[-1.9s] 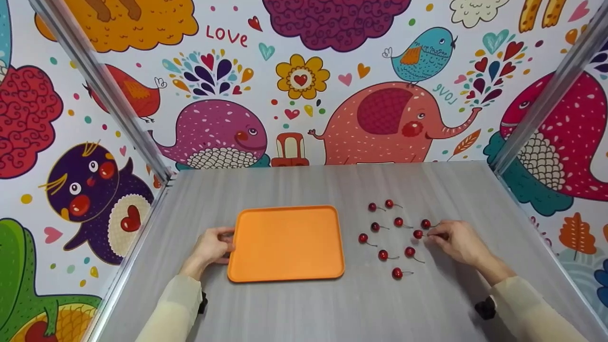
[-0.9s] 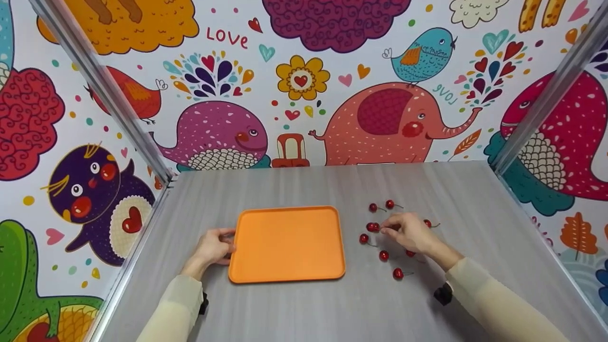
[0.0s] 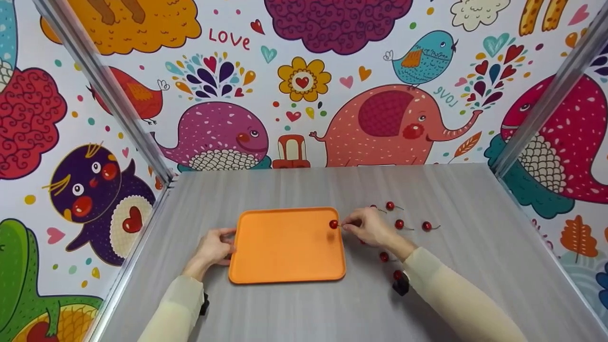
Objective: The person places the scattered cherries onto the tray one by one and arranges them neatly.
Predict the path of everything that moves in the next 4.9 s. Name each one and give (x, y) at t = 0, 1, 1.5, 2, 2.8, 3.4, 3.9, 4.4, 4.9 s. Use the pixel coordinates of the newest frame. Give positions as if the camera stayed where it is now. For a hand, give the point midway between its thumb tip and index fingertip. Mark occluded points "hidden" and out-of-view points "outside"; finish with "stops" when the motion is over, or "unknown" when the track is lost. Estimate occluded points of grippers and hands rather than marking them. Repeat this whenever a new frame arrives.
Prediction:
red cherry with stem: (333, 224) (293, 226) (273, 224) (260, 227) (251, 231) stops
right hand: (342, 231) (300, 231) (281, 230) (266, 233) (258, 236) (260, 234) (264, 232) (266, 228) (272, 232)

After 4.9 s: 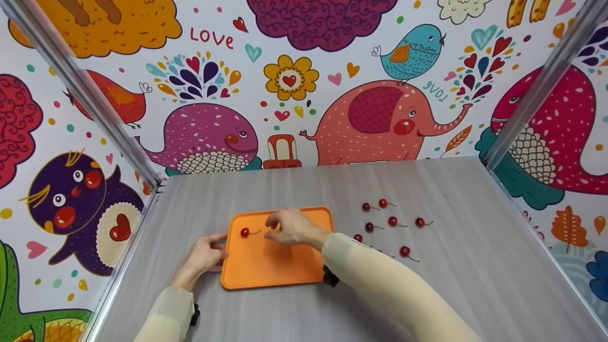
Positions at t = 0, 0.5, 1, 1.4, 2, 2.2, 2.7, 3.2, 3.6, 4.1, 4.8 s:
right hand: (265, 235) (281, 232) (313, 229) (336, 226) (370, 223) (379, 223) (403, 223) (424, 225) (425, 229) stops

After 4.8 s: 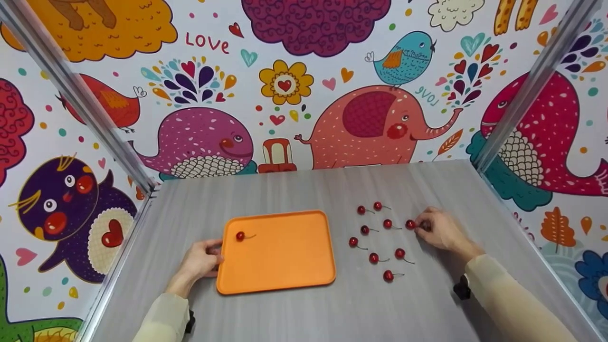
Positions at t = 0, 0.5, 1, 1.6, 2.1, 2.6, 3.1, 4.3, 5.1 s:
red cherry with stem: (410, 224) (406, 223) (410, 223) (401, 222) (383, 219) (365, 222) (349, 223) (311, 225) (287, 227)
right hand: (415, 233) (410, 232) (416, 232) (408, 231) (391, 229) (375, 231) (358, 231) (319, 232) (295, 234)

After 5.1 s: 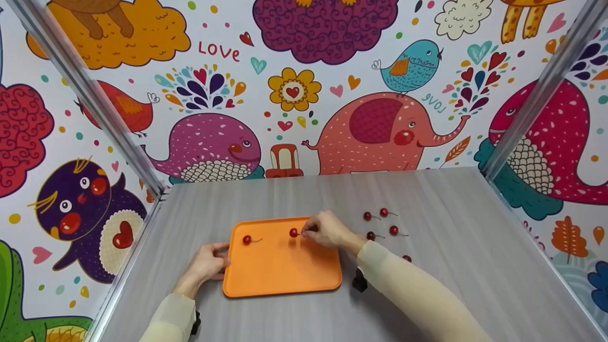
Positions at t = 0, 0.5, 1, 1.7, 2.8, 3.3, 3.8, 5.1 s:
red cherry with stem: (294, 232) (285, 233) (277, 235) (271, 238) stops
right hand: (301, 239) (291, 239) (283, 241) (277, 242) (277, 241) (277, 240) (291, 232) (365, 227)

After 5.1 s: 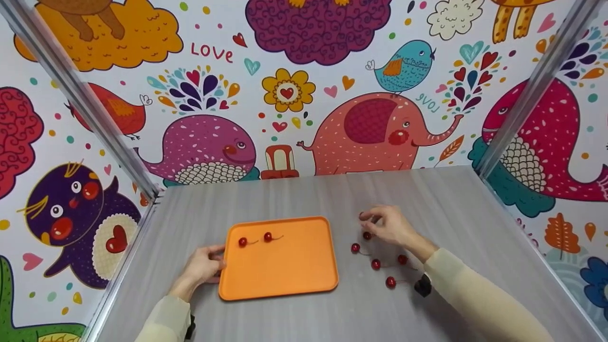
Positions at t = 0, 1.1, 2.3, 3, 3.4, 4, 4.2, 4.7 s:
red cherry with stem: (389, 230) (389, 230) (390, 227) (393, 231) (391, 228) (377, 220) (369, 219) (342, 219)
right hand: (361, 227) (396, 238) (393, 236) (399, 237) (397, 234) (383, 226) (375, 224) (348, 224)

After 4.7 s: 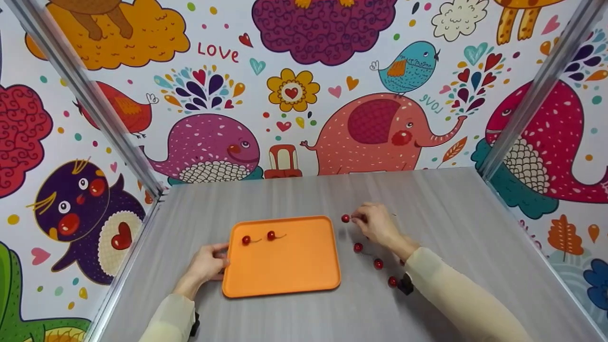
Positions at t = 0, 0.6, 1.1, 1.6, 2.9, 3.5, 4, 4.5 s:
red cherry with stem: (345, 219) (320, 225) (305, 229) (294, 231) stops
right hand: (351, 224) (325, 229) (310, 233) (300, 233) (297, 234) (299, 232) (309, 232) (323, 235)

